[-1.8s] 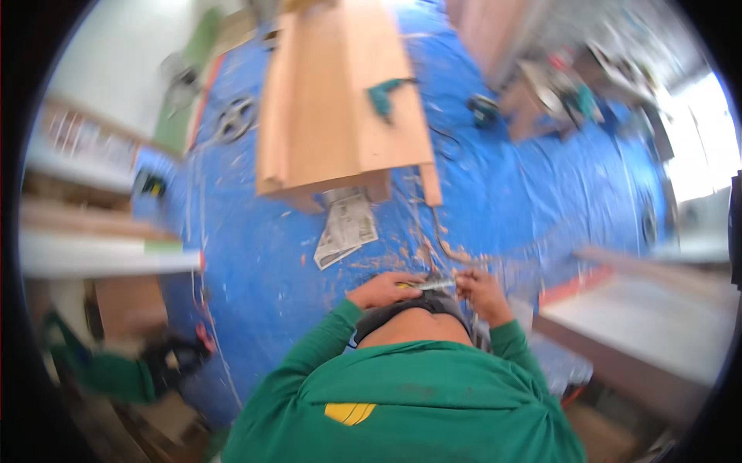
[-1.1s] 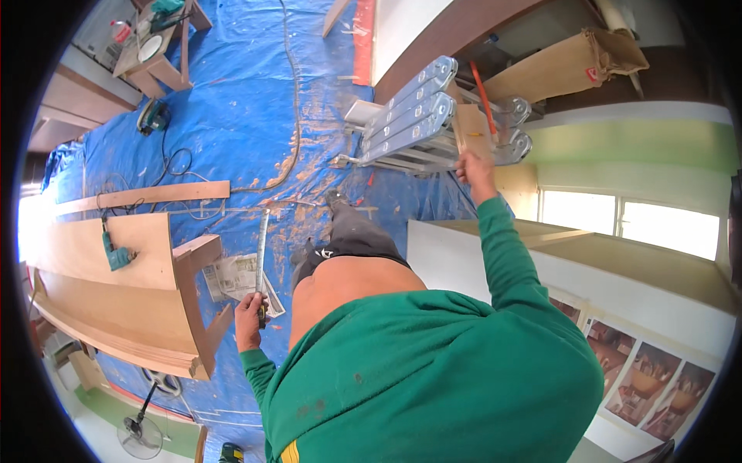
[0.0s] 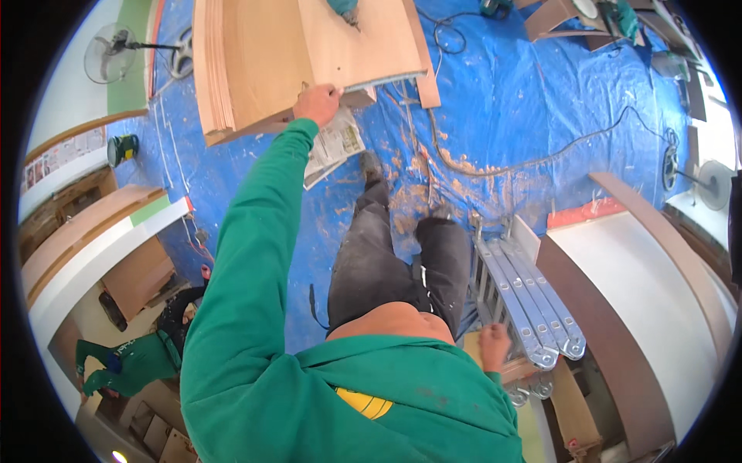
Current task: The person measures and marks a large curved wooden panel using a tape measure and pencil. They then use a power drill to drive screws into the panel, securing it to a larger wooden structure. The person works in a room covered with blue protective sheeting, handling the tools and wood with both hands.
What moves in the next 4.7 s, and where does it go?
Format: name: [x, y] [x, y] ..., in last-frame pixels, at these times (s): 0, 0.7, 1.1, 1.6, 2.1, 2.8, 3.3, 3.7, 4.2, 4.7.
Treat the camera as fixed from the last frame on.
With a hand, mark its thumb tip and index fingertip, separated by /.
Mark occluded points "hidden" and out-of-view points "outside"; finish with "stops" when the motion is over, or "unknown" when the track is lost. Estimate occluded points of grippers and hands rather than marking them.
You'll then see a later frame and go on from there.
yellow pencil: hidden hidden [430, 69] [435, 74] [432, 77] [436, 73] [415, 72] [404, 72] stops
right hand: [487, 328]/[488, 330] [479, 116]/[477, 123] [419, 69]/[423, 68] [423, 68]/[425, 67] [420, 72]/[421, 68] [424, 67]/[427, 67] [407, 74]/[407, 67] [401, 76]/[400, 71] stops

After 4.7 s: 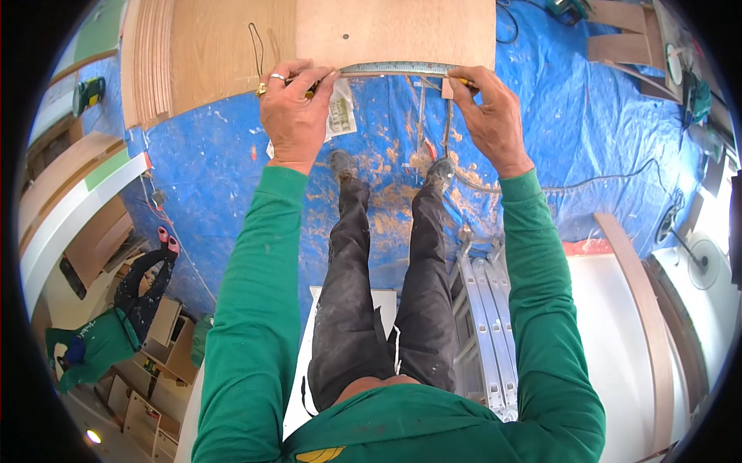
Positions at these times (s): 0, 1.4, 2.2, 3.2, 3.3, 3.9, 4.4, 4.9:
yellow and black tape measure: [310, 91] [310, 85] [389, 159] [570, 0] outside hidden hidden hidden
left hand: [332, 78]/[326, 68] [333, 75]/[328, 68] [422, 176]/[410, 165] outside outside unknown
right hand: [454, 85]/[455, 74] [440, 171]/[444, 173] [492, 290]/[489, 290] unknown

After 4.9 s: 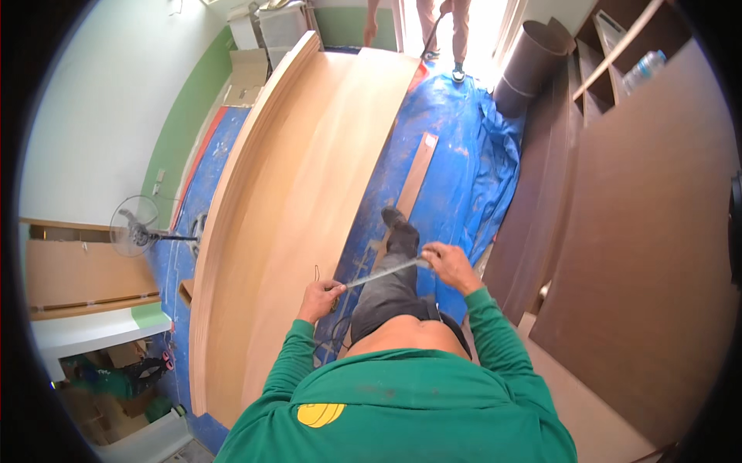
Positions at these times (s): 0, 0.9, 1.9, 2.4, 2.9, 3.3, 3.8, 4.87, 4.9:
yellow and black tape measure: [333, 292] [357, 87] [362, 57] stops
yellow pencil: hidden [445, 104] [431, 60] [414, 64] [414, 64] [413, 64] [414, 64] hidden hidden
left hand: [344, 286]/[342, 289] [369, 88]/[365, 88] [371, 56]/[370, 56] stops
right hand: [426, 254]/[426, 250] [438, 103]/[437, 104] [425, 58]/[426, 55] [408, 64]/[411, 63] stops

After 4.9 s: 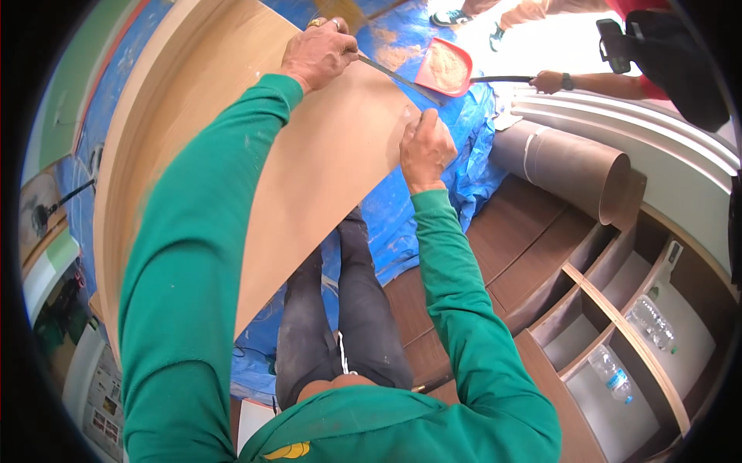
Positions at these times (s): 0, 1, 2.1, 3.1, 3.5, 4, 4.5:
yellow and black tape measure: [339, 50] [280, 392] [211, 402] [202, 422] [197, 430] [183, 418] [154, 389]
left hand: [357, 55]/[351, 52] [295, 372]/[286, 355] [355, 386]/[362, 380] [275, 416]/[277, 410] [275, 422]/[279, 418] [255, 424]/[259, 421] [207, 426]/[210, 424]
right hand: [414, 118]/[421, 123] [357, 261]/[361, 252] [219, 390]/[208, 379] [205, 414]/[194, 405] [202, 421]/[193, 412] [189, 410]/[181, 401] [160, 380]/[153, 373]

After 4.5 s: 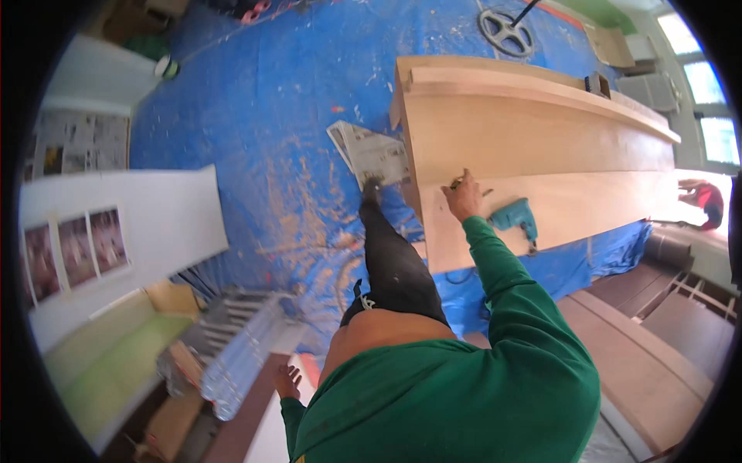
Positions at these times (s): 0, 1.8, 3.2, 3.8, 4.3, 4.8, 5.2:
yellow and black tape measure: [456, 184] [456, 115] stops
teal corded power drill: [514, 216] [514, 216] [514, 216] [514, 216] [514, 216] [519, 217] [473, 303]
left hand: [285, 363]/[287, 362] [314, 97]/[314, 83] [415, 98]/[412, 80] [426, 116]/[442, 95] [445, 201]/[449, 182] [503, 205]/[490, 187] [439, 277]/[452, 257]
right hand: [445, 189]/[467, 170] [323, 287]/[323, 285] [334, 274]/[338, 272] [363, 258]/[364, 264] [295, 279]/[286, 278] [314, 309]/[318, 302] [395, 333]/[400, 340]

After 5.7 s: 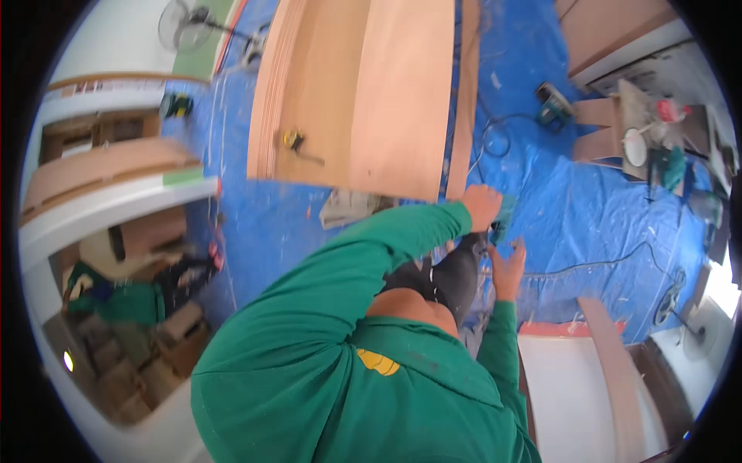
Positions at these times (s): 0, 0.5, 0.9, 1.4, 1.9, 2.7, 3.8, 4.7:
teal corded power drill: [502, 213] [521, 223] [532, 204] [536, 187] [530, 233] [572, 248] [499, 182] [573, 133]
long narrow wooden strip: [466, 87] [466, 87] [466, 87] [466, 87] [482, 130] [473, 95] [427, 78] [427, 78]
left hand: [487, 221]/[492, 205] [498, 223]/[509, 215] [452, 227]/[448, 212] [463, 200]/[445, 189] [465, 188]/[445, 179] [447, 211]/[403, 189] [378, 189]/[366, 190] [573, 150]/[563, 147]
right hand: [490, 249]/[522, 237] [497, 240]/[496, 233] [520, 226]/[524, 229] [534, 208]/[540, 204] [525, 248]/[524, 247] [560, 266]/[559, 268] [525, 216]/[527, 210] [586, 124]/[574, 113]

